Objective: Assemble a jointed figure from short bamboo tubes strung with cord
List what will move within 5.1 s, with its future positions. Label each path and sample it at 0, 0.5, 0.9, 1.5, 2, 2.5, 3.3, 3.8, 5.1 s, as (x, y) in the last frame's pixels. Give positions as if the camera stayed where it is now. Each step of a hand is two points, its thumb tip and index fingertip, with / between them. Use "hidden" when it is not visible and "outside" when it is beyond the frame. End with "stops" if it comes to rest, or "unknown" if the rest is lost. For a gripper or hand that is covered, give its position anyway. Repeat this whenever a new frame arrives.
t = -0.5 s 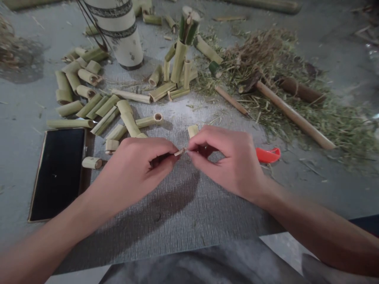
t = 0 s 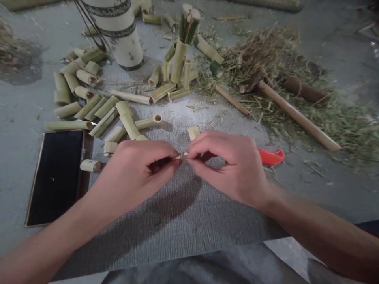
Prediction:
left hand: (174, 158)/(176, 171) (172, 158)/(176, 171) (172, 158)/(163, 177) (171, 159)/(162, 177) (170, 158)/(163, 176) (170, 158)/(163, 176) (171, 157)/(166, 173) (172, 157)/(177, 167) (169, 158)/(181, 164)
right hand: (193, 157)/(192, 166) (194, 157)/(194, 165) (192, 154)/(183, 167) (197, 153)/(190, 169) (192, 156)/(186, 169) (191, 157)/(191, 174) (205, 156)/(202, 165) (191, 154)/(187, 160) (193, 152)/(187, 157)

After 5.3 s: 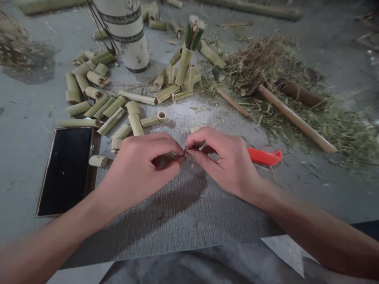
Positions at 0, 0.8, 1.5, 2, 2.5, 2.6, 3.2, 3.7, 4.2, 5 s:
left hand: (176, 156)/(182, 165) (173, 156)/(176, 164) (170, 158)/(176, 165) (171, 158)/(174, 168) (170, 158)/(173, 171) (171, 158)/(174, 170) (168, 158)/(173, 168) (168, 158)/(172, 169) (170, 158)/(173, 169) (179, 157)/(179, 169)
right hand: (192, 150)/(189, 153) (200, 151)/(194, 160) (192, 152)/(186, 165) (192, 157)/(187, 167) (192, 155)/(188, 165) (194, 154)/(189, 164) (193, 156)/(189, 165) (192, 154)/(189, 165) (192, 154)/(188, 160) (204, 142)/(199, 148)

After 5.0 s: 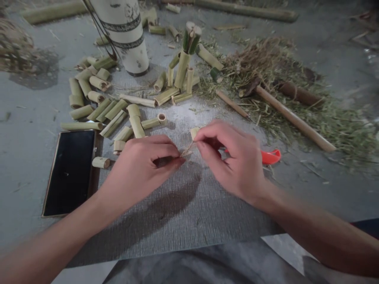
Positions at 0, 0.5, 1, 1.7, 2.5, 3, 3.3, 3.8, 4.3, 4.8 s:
left hand: (179, 158)/(179, 169) (175, 159)/(177, 170) (180, 160)/(177, 170) (178, 158)/(174, 170) (179, 160)/(184, 165) (179, 161)/(183, 168) (173, 156)/(184, 167) (181, 155)/(183, 162) (175, 151)/(177, 160) (179, 154)/(179, 158)
right hand: (203, 142)/(198, 149) (181, 160)/(188, 163) (193, 151)/(201, 164) (196, 146)/(195, 153) (207, 142)/(183, 137) (192, 152)/(189, 157) (192, 140)/(194, 151) (190, 150)/(188, 161) (187, 154)/(187, 164) (187, 154)/(189, 165)

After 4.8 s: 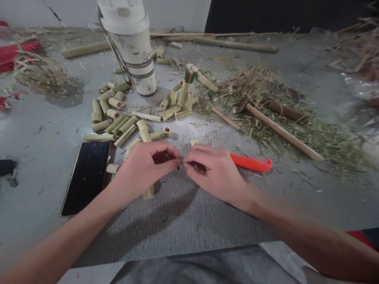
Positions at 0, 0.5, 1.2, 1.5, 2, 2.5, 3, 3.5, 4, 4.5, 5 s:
left hand: (181, 162)/(181, 165) (178, 163)/(178, 164) (177, 165)/(178, 164) (181, 162)/(179, 163) (174, 164)/(180, 162) (174, 165)/(181, 167) (177, 166)/(183, 170) (174, 165)/(180, 171) (171, 167)/(176, 172) (173, 168)/(178, 172) (175, 168)/(178, 171)
right hand: (188, 162)/(189, 171) (189, 160)/(189, 169) (187, 161)/(185, 170) (181, 164)/(182, 171) (185, 164)/(184, 170) (188, 163)/(183, 171) (190, 163)/(186, 171) (191, 165)/(186, 170) (192, 166)/(188, 172) (187, 167)/(185, 169) (185, 170)/(184, 172)

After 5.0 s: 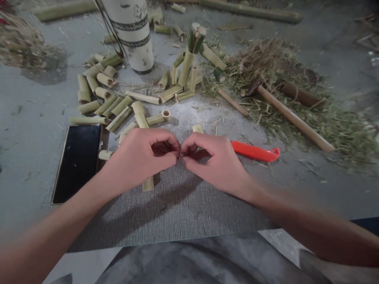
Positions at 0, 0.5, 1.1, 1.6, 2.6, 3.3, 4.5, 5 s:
small thin bamboo peg: (180, 155) (181, 154) (187, 149) (187, 150) (183, 148) (184, 149) (186, 150) (189, 148)
left hand: (175, 156)/(177, 159) (178, 159)/(184, 158) (178, 151)/(178, 156) (178, 152)/(179, 155) (180, 148)/(181, 151) (181, 144)/(182, 146) (185, 147)/(181, 147) (187, 146)/(183, 146)
right hand: (186, 158)/(185, 160) (186, 155)/(186, 159) (196, 146)/(194, 152) (193, 147)/(196, 155) (193, 146)/(189, 151) (180, 153)/(180, 155) (189, 159)/(191, 160) (192, 151)/(196, 150)

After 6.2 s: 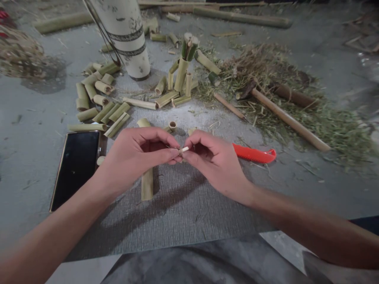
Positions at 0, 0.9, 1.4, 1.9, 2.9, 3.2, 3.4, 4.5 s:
bamboo tube figure strung with cord: (146, 125) (146, 125) (147, 126) (149, 126) (157, 175) (152, 186) (151, 188) (159, 182)
left hand: (182, 152)/(181, 149) (182, 154)/(178, 150) (179, 151)/(174, 154) (183, 154)/(178, 157) (182, 156)/(179, 157) (187, 160)/(187, 150) (185, 159)/(192, 150) (175, 157)/(175, 163)
right hand: (181, 152)/(185, 155) (182, 151)/(183, 156) (183, 152)/(186, 160) (182, 153)/(187, 154) (181, 152)/(182, 158) (182, 153)/(188, 163) (183, 152)/(191, 166) (187, 154)/(191, 169)

